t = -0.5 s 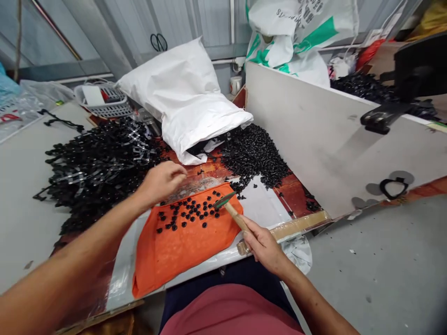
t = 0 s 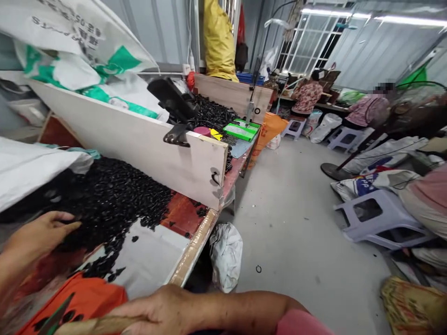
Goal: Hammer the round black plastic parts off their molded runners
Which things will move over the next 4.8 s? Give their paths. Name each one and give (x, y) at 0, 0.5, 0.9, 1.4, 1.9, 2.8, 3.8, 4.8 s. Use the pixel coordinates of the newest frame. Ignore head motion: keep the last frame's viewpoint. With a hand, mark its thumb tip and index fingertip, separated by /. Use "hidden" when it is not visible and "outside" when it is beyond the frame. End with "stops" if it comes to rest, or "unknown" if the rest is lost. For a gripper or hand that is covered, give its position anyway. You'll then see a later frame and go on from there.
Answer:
green-headed hammer with wooden handle: (91, 327) (105, 320) (111, 318) (143, 292) (150, 276) (138, 288) outside outside
black plastic runner: hidden hidden (2, 243) outside outside outside outside outside
right hand: outside/(99, 329) (128, 334)/(99, 334) (130, 333)/(101, 330) (141, 312)/(135, 311) (148, 295)/(142, 293) (136, 312)/(131, 307) outside/(104, 334) outside

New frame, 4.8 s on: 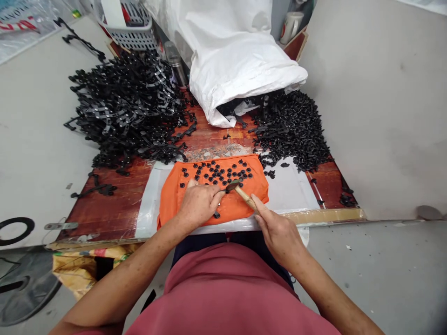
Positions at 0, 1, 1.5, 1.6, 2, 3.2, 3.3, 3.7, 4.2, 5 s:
green-headed hammer with wooden handle: (247, 198) (256, 196) (245, 196) (251, 192) (255, 195) (254, 203) (254, 203) (257, 195) (244, 200) (255, 192)
black plastic runner: (214, 205) (214, 204) (215, 205) (215, 205) (214, 204) (216, 205) (215, 204) (215, 204) (215, 206) (224, 207)
left hand: (224, 192)/(216, 202) (223, 192)/(214, 204) (223, 192)/(215, 203) (223, 192)/(215, 203) (219, 191)/(212, 204) (223, 193)/(213, 205) (223, 193)/(213, 205) (223, 193)/(214, 204) (222, 193)/(213, 205) (205, 201)/(202, 188)
right hand: (263, 217)/(255, 194) (268, 217)/(261, 192) (263, 216)/(254, 192) (263, 215)/(256, 190) (266, 216)/(259, 193) (266, 222)/(259, 200) (266, 222)/(259, 200) (269, 218)/(261, 192) (261, 219)/(250, 197) (238, 213)/(242, 212)

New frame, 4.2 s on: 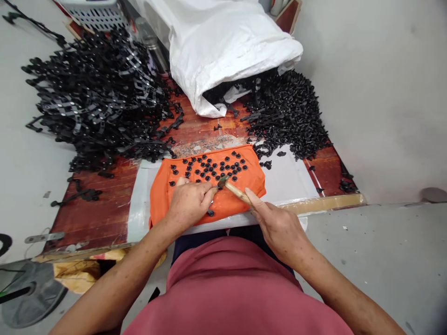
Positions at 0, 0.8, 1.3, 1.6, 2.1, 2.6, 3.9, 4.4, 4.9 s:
green-headed hammer with wooden handle: (239, 194) (249, 185) (238, 197) (232, 201) (231, 201) (183, 174) (182, 184) (215, 186) (213, 208)
black plastic runner: (209, 202) (216, 204) (160, 202) (159, 196) (162, 196) (162, 194) (166, 209) (182, 199) (186, 209)
left hand: (215, 188)/(207, 201) (195, 200)/(190, 186) (159, 194)/(159, 210) (158, 185)/(155, 200) (163, 186)/(160, 199) (162, 187)/(162, 198) (171, 197)/(183, 200) (164, 197)/(174, 191) (182, 217)/(191, 201)
right hand: (258, 213)/(245, 190) (232, 210)/(237, 207) (231, 217)/(226, 213) (238, 217)/(232, 204) (238, 215)/(231, 201) (202, 192)/(187, 171) (183, 210)/(185, 199) (196, 206)/(203, 206) (197, 218)/(196, 216)

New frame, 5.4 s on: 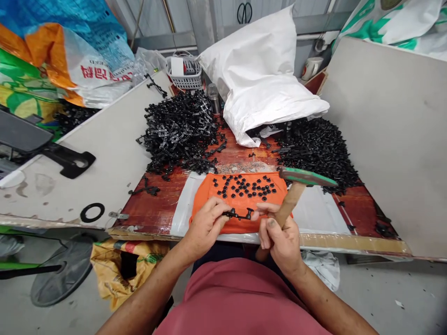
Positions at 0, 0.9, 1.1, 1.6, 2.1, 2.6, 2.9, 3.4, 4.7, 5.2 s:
green-headed hammer with wooden handle: (288, 205) (268, 212) (268, 214) (264, 213) (258, 205) (231, 192) (232, 191) (230, 193) (283, 207) (285, 214)
black plastic runner: (237, 215) (204, 200) (208, 198) (214, 197) (214, 196) (214, 195) (213, 195) (215, 195) hidden hidden
left hand: (227, 217)/(233, 215) (208, 190)/(205, 197) (214, 187)/(207, 193) (216, 187)/(211, 192) (218, 191)/(211, 194) (218, 190)/(212, 193) (216, 191)/(211, 194) (216, 191)/(211, 194) (275, 149)/(272, 151) (288, 145)/(292, 138)
right hand: (263, 217)/(256, 207) (256, 225)/(253, 215) (262, 229)/(259, 219) (260, 229)/(257, 219) (263, 221)/(256, 205) (248, 204)/(236, 187) (247, 205)/(236, 188) (247, 206)/(236, 189) (294, 223)/(280, 205) (298, 230)/(279, 215)

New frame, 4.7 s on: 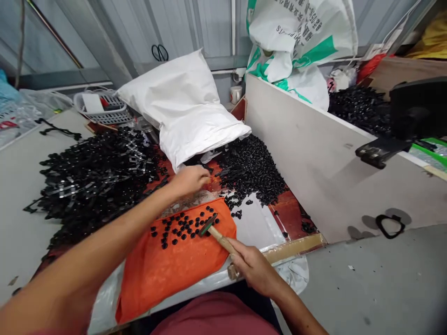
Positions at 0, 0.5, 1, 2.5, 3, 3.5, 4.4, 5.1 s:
green-headed hammer with wooden handle: (222, 240) (225, 248) (225, 248) hidden (185, 224) (187, 223) (183, 223) (183, 223)
black plastic runner: hidden hidden (183, 207) (140, 235) (133, 234) (137, 236) stops
left hand: (209, 178)/(209, 179) (227, 167)/(230, 159) (188, 198)/(188, 196) (145, 234)/(150, 234) (142, 229)/(150, 234) (145, 230)/(154, 233) (142, 231)/(150, 234) (145, 231)/(148, 241)
right hand: (232, 255)/(220, 238) (237, 262)/(219, 251) (235, 261)/(222, 249) unknown

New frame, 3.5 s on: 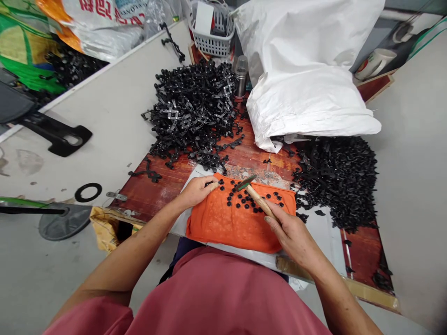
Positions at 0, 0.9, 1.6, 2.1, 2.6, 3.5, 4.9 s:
green-headed hammer with wooden handle: (260, 201) (256, 198) (254, 197) (255, 197) (253, 199) (243, 189) (246, 193)
left hand: (219, 184)/(220, 188) (218, 183)/(218, 187) (218, 184)/(215, 192) (217, 190)/(217, 197) stops
right hand: (269, 218)/(260, 200) (266, 213)/(256, 195) (264, 212)/(254, 196) (263, 211)/(255, 194) (263, 213)/(254, 196) (254, 206)/(247, 187) (257, 209)/(250, 189)

